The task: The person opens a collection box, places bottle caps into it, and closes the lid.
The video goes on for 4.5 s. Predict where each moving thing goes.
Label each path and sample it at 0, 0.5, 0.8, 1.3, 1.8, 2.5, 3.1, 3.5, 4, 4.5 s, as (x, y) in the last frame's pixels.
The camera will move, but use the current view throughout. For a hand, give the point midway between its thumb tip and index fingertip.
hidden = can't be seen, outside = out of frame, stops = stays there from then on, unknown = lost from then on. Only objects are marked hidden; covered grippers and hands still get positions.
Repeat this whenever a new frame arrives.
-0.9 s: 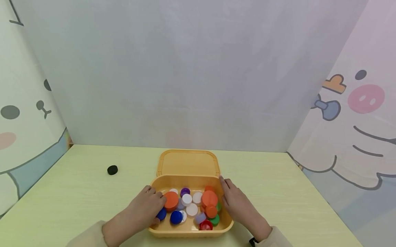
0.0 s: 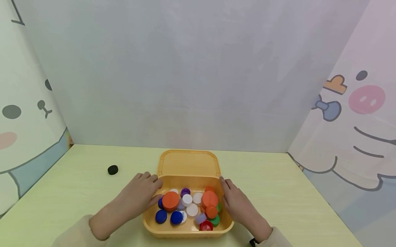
black bottle cap: (113, 169) (113, 169) (113, 169) (114, 169) (114, 169) (142, 166) (175, 193) (186, 213) (190, 218) (190, 222)
left hand: (158, 197) (131, 174) (113, 171) (107, 172) (109, 172) (137, 171) (174, 196) (186, 216) (191, 224) (190, 225)

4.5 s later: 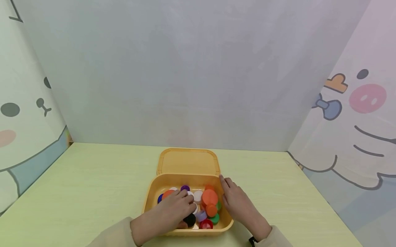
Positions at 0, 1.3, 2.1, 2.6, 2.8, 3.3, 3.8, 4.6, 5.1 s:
left hand: (190, 224) (167, 168) (153, 167) (155, 168) (154, 168) (155, 167) (154, 164) (159, 161) (158, 160)
right hand: (221, 187) (221, 186) (221, 187) (222, 187) (222, 187) (221, 187) (222, 187) (223, 182) (227, 170)

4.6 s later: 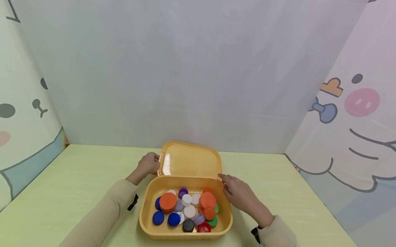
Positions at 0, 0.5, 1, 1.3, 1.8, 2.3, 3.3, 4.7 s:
yellow box lid: (191, 161) (190, 159) (189, 158) (189, 156) (191, 155) (191, 156) (188, 186) (186, 200)
left hand: (157, 164) (156, 162) (155, 159) (155, 157) (155, 156) (154, 158) (145, 187) (156, 182)
right hand: (221, 184) (225, 172) (222, 166) (221, 165) (224, 162) (227, 164) (225, 189) (218, 185)

